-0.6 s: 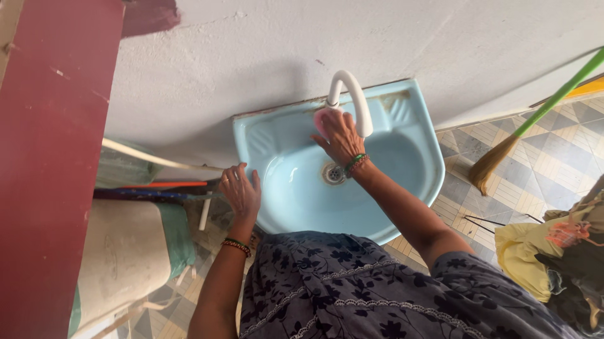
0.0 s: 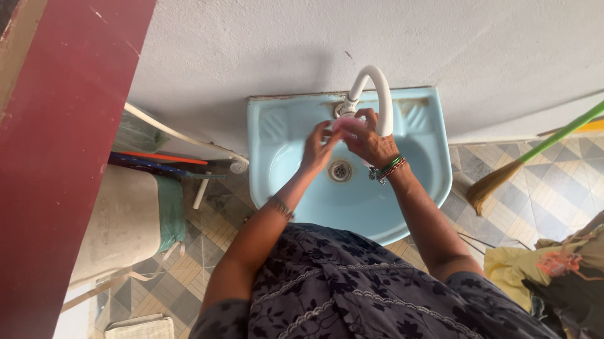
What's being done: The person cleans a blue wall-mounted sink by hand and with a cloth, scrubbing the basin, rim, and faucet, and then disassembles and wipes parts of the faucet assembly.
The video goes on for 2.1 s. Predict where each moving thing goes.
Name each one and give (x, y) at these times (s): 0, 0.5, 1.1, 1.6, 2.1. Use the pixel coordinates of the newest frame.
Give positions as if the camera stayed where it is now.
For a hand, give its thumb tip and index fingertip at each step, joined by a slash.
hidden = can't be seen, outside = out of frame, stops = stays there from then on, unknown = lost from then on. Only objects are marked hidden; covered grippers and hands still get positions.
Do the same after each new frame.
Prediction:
pink cloth: (347, 125) (351, 118) (339, 107) (344, 110) (345, 109)
left hand: (340, 134)/(331, 123) (336, 112)/(335, 115) (339, 99)/(340, 98) stops
right hand: (345, 135)/(342, 123) (359, 134)/(361, 111) (340, 116)/(340, 104) (341, 112)/(343, 101) (345, 113)/(349, 104)

